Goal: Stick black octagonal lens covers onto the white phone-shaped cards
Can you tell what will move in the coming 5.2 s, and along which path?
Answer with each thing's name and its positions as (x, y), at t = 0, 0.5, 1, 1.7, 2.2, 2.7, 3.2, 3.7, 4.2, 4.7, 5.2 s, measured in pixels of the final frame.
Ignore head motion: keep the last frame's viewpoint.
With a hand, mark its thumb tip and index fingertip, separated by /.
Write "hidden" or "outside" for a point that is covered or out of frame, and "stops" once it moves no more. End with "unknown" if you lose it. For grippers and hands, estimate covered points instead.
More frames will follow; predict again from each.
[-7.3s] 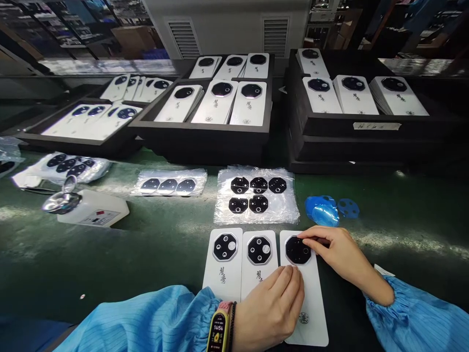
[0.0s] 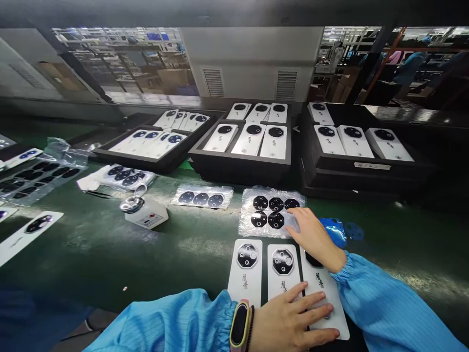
black octagonal lens cover: (276, 220) (276, 220) (277, 220) (279, 223) (292, 237) (290, 255) (294, 251) (288, 259) stops
left hand: outside/(335, 331) outside/(332, 325) (324, 347)/(330, 330) outside/(323, 321) (292, 274)/(292, 279) (286, 252)/(277, 258) (285, 259)/(277, 270) (296, 323)/(302, 310) (284, 304)/(289, 286) (284, 307)/(288, 285) (283, 303)/(288, 284)
right hand: (288, 224)/(284, 213) (275, 224)/(274, 214) (278, 224)/(275, 208) (278, 228)/(276, 212) (293, 244)/(283, 215) (297, 260)/(279, 235) (297, 241)/(294, 243) (292, 246)/(287, 248) (289, 250)/(284, 253) (290, 249)/(282, 251) (290, 249)/(281, 256)

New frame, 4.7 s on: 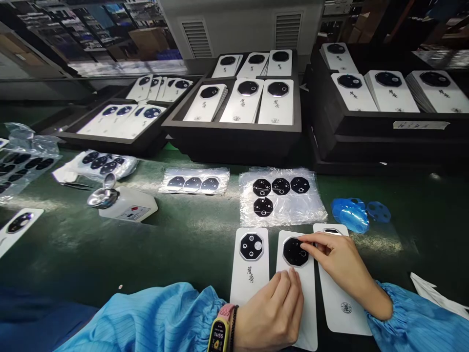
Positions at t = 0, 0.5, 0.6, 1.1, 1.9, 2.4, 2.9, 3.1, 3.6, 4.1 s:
right hand: (302, 239)/(292, 241) (302, 239)/(291, 246) (302, 238)/(292, 247) (305, 237)/(294, 244) (315, 241)/(297, 245) (307, 239)/(293, 242) (303, 240)/(295, 247) (304, 240)/(298, 248) (305, 235)/(300, 240) (301, 238)/(294, 243)

